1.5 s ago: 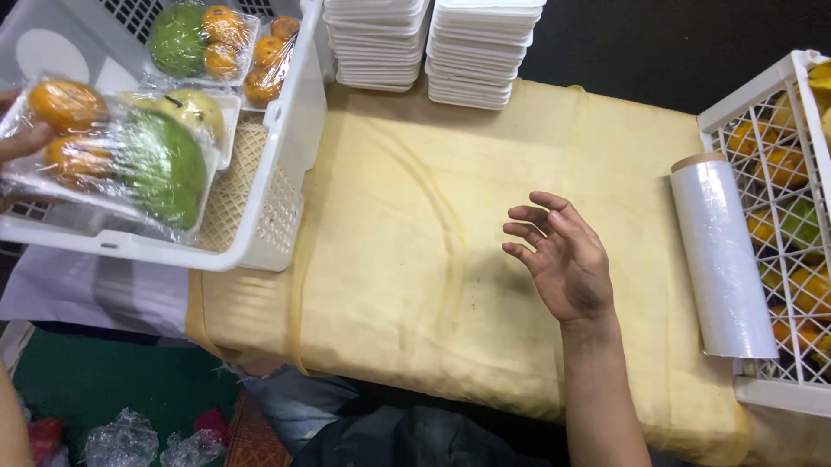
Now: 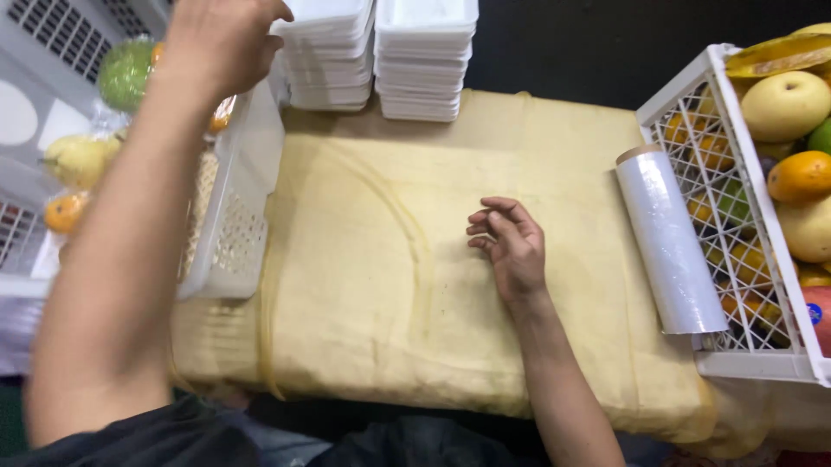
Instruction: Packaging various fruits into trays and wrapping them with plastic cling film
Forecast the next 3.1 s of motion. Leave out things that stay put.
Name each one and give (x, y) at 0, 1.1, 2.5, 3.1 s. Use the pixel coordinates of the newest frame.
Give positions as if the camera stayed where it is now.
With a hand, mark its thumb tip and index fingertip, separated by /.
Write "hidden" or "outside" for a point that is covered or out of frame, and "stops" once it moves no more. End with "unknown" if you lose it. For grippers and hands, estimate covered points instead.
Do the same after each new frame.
white foam tray: hidden (442, 69) (474, 225) (478, 197)
right hand: (493, 216)/(486, 203) (542, 201)/(530, 185) (545, 233)/(549, 206) (543, 217)/(547, 194)

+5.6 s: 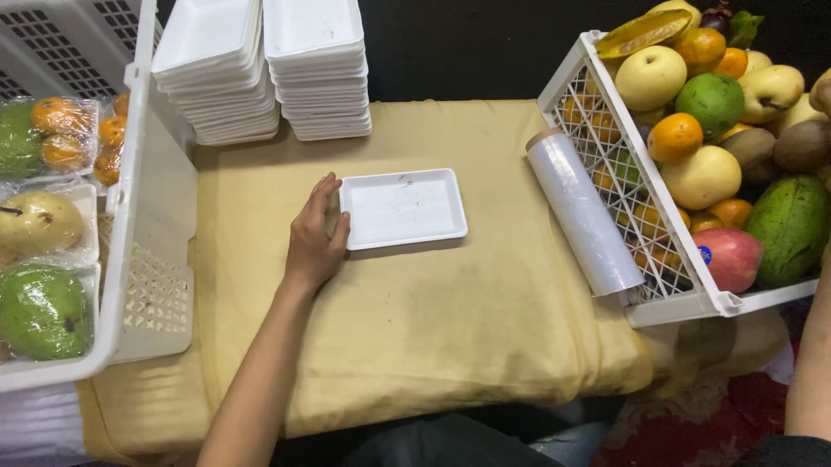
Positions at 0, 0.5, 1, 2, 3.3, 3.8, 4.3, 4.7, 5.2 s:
yellow pear: hidden hidden (793, 50) (395, 175) (376, 198) stops
yellow pear with stem: hidden hidden hidden hidden hidden outside outside outside (599, 200)
left hand: (344, 215)/(340, 183) (338, 214)/(333, 181) (345, 201)/(340, 166) (408, 217)/(373, 144) (383, 243)/(355, 167) (388, 236)/(356, 166) (391, 214)/(371, 158) (415, 217)/(404, 162) (513, 243)/(507, 168)

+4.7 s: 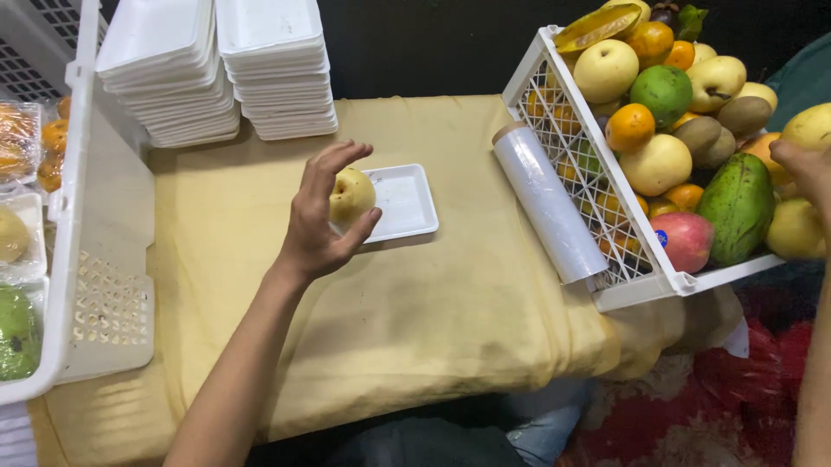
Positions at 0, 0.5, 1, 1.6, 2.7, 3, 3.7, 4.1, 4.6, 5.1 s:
yellow pear: (348, 196) (348, 196) (348, 196) (343, 196) (338, 198) (338, 201) (305, 215) stops
yellow pear with stem: (812, 132) (523, 169) (376, 186) (390, 188) (388, 195) (380, 201) stops
roll of cling film: (548, 204) (548, 204) (548, 204) (548, 204) (548, 204) (548, 204) (521, 211) (478, 198) (431, 194) (425, 192)
left hand: (376, 208)/(361, 152) (473, 228)/(464, 155) (413, 191)/(382, 144) (357, 232)/(330, 156) (362, 232)/(326, 160) (362, 236)/(324, 160) (356, 206)/(339, 165) (416, 204)/(412, 188) (388, 177)/(396, 182) (354, 185)/(365, 190)
right hand: (776, 143)/(776, 145) (521, 186)/(559, 104) (397, 198)/(402, 132) (400, 211)/(394, 149) (394, 214)/(395, 152) (403, 201)/(409, 142) (518, 200)/(532, 172) (488, 190)/(499, 155) (435, 210)/(466, 156) (419, 212)/(464, 153)

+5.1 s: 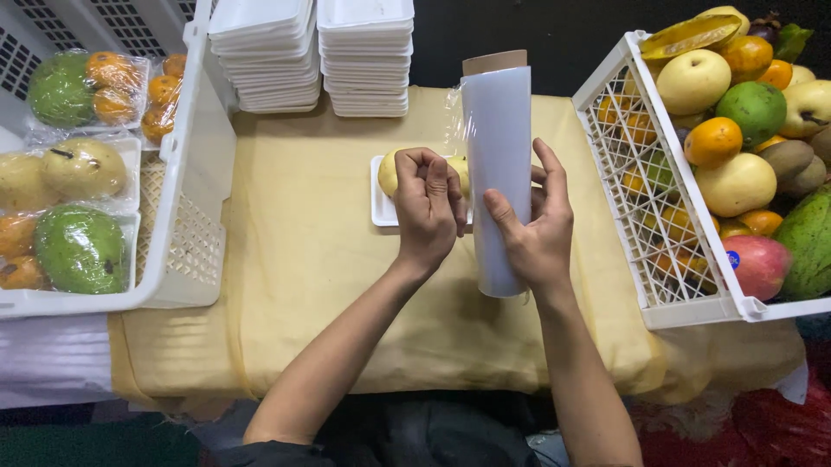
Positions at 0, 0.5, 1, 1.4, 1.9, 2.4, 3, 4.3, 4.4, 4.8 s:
roll of cling film: (500, 175) (510, 160) (516, 155) (531, 140) (505, 148) (509, 150) (519, 155) (540, 144) (537, 145) (516, 146)
left hand: (434, 160)/(442, 166) (491, 189)/(476, 190) (447, 165)/(456, 187) (469, 215)/(461, 233) (479, 188)/(434, 149) (431, 160)/(434, 123) (403, 156)/(422, 126) (444, 213)/(459, 212) (448, 212)/(462, 215) (460, 215)/(467, 221)
right hand: (490, 195)/(542, 143) (495, 174)/(540, 124) (495, 169)/(543, 113) (506, 150)/(562, 94) (502, 157)/(546, 101) (495, 163)/(522, 119) (507, 183)/(521, 140) (533, 161)/(539, 122) (530, 161)/(537, 123) (492, 167)/(516, 114)

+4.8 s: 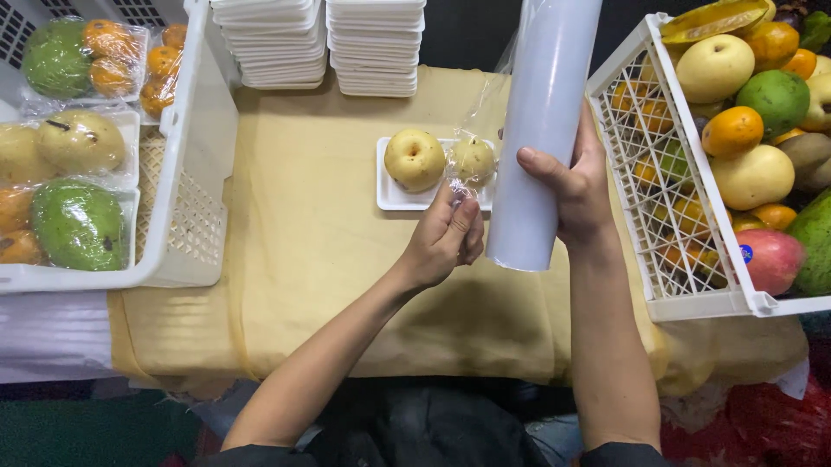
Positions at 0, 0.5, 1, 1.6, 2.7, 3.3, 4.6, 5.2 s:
roll of cling film: (543, 127) (557, 123) (570, 125) (549, 126) (559, 131) (564, 145) (563, 165) (561, 166)
left hand: (472, 200)/(479, 207) (487, 237)/(468, 212) (470, 220)/(462, 223) (380, 177)/(402, 148) (347, 137)/(342, 90) (321, 150)/(318, 101) (291, 169)/(282, 125) (288, 176)/(296, 152)
right hand: (513, 150)/(539, 95) (540, 135)/(567, 75) (550, 131)/(577, 69) (542, 121)/(601, 52) (549, 155)/(550, 115) (550, 163)/(564, 126) (559, 147)/(573, 122) (554, 161)/(573, 129)

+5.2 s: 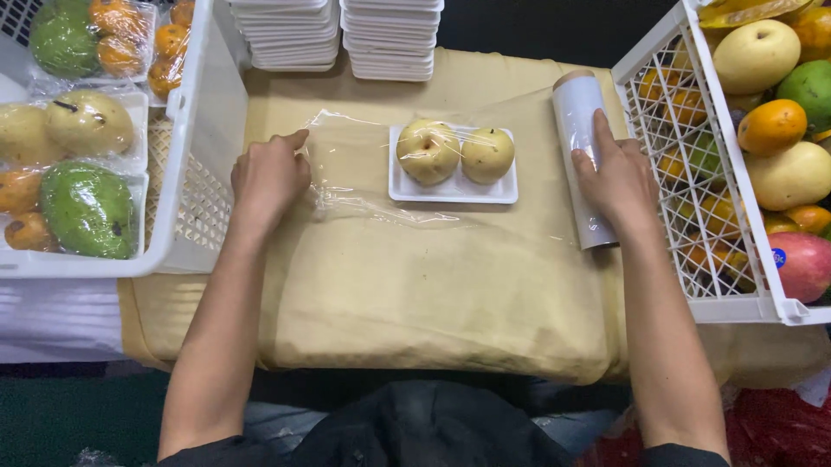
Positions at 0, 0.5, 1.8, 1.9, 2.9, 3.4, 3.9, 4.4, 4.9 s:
white foam tray: (453, 165) (453, 165) (475, 138) (480, 135) (530, 135) (544, 114) (478, 102) (474, 109) (476, 114)
yellow pear: (427, 150) (427, 150) (451, 124) (456, 121) (495, 125) (498, 108) (422, 104) (420, 108) (426, 111)
yellow pear with stem: (487, 154) (487, 154) (514, 131) (520, 129) (568, 122) (586, 94) (516, 73) (518, 83) (522, 89)
roll of cling film: (587, 160) (586, 153) (586, 153) (586, 153) (603, 172) (599, 170) (464, 192) (449, 230) (456, 228)
left hand: (297, 163)/(305, 137) (453, 135)/(411, 104) (463, 138)/(387, 89) (464, 137)/(387, 91) (496, 127)/(491, 120) (491, 111)/(492, 107) (411, 110)/(430, 98) (412, 113)/(435, 103) (418, 113)/(437, 101)
right hand: (577, 152)/(599, 118) (560, 111)/(562, 81) (542, 125)/(559, 103) (550, 122)/(565, 100) (617, 153)/(633, 127) (606, 150)/(612, 128) (514, 145)/(508, 132) (588, 82)/(493, 83) (576, 90)/(503, 93)

